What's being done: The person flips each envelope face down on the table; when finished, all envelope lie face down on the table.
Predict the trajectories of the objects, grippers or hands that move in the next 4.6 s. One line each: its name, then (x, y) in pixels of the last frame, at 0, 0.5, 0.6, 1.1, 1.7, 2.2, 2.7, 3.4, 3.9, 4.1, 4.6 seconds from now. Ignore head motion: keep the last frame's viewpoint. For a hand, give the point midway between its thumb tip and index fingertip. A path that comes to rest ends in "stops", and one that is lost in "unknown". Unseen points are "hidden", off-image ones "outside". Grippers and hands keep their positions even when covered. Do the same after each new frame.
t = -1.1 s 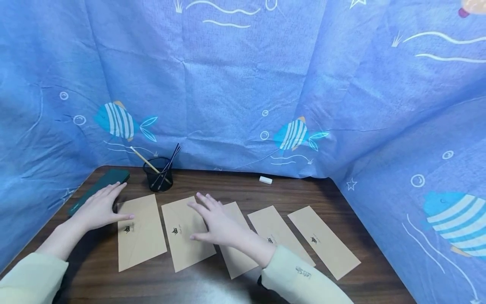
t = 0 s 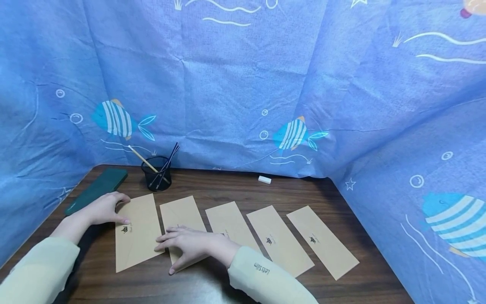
brown paper envelope: (138, 230) (138, 231) (138, 231) (137, 230) (136, 222) (140, 212) (147, 210) (151, 207) (154, 198) (154, 198) (144, 206)
left hand: (128, 213) (129, 212) (129, 210) (125, 206) (122, 188) (124, 175) (126, 174) (129, 173) (126, 172) (128, 171) (131, 168)

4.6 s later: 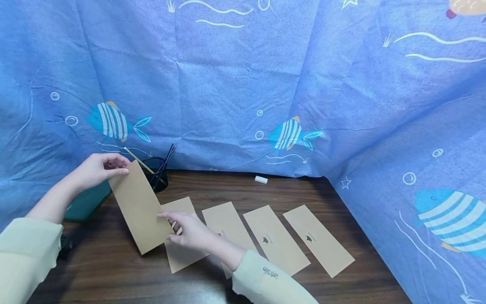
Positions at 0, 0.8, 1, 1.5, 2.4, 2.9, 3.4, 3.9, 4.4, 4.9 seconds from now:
brown paper envelope: (140, 207) (134, 230) (133, 233) (133, 239) stops
left hand: (126, 169) (131, 193) (131, 197) (131, 209) (131, 213) (156, 208) (168, 206) (162, 206) (159, 208) (162, 197)
right hand: (160, 228) (146, 248) (145, 251) (147, 256) (188, 240) (197, 246) (198, 246) (198, 245) (194, 244) (182, 233)

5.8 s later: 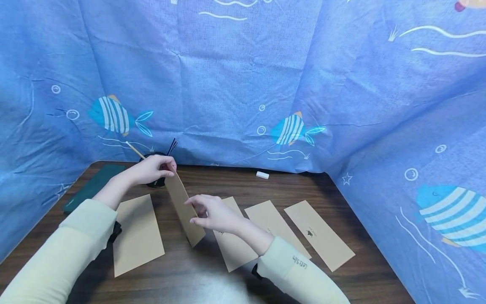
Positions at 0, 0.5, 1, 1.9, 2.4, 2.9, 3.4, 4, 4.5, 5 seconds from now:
brown paper envelope: (184, 209) (185, 209) (190, 215) (185, 227) stops
left hand: (172, 174) (182, 171) (173, 187) (170, 205) (172, 210) (171, 210) (172, 210) (176, 207) (210, 209) (213, 210)
right hand: (186, 214) (195, 217) (199, 221) (197, 235) (198, 238) (221, 234) (247, 243) (250, 246) stops

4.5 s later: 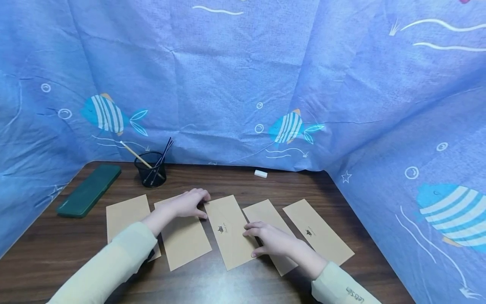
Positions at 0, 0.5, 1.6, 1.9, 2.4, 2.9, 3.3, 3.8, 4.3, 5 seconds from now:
brown paper envelope: (232, 231) (231, 231) (231, 229) (235, 228) (237, 223) (236, 221) (236, 219) (239, 218) (235, 227) (232, 231)
left hand: (207, 210) (210, 210) (209, 210) (212, 205) (217, 194) (220, 187) (223, 182) (216, 189) (215, 203) (213, 214)
right hand: (248, 247) (248, 247) (243, 247) (237, 241) (229, 232) (241, 225) (249, 222) (254, 222) (248, 230) (241, 238)

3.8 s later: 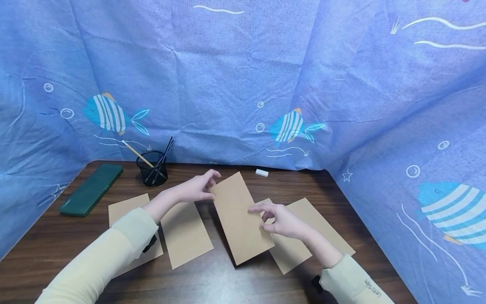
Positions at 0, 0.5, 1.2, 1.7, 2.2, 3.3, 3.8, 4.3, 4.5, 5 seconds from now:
brown paper envelope: (241, 217) (237, 226) (234, 229) stops
left hand: (217, 188) (216, 202) (215, 212) (213, 214) (214, 214) (214, 213) (239, 209) (251, 216) stops
right hand: (255, 221) (249, 229) (242, 236) (242, 238) (255, 234) (290, 245) stops

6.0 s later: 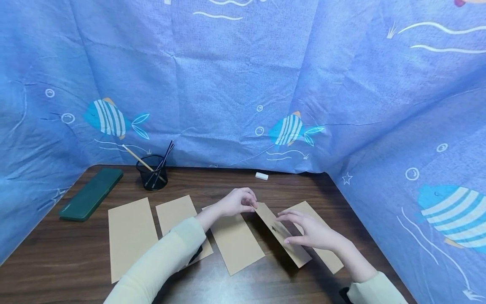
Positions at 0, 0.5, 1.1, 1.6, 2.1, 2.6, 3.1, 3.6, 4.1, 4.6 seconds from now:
left hand: (256, 211) (260, 203) (266, 198) (259, 195) (251, 218) (249, 228) (248, 229) (248, 230) (248, 230) (254, 224)
right hand: (281, 233) (276, 230) (279, 227) (284, 224) (284, 226) (283, 232) (283, 235) (297, 228) (314, 230) (319, 236)

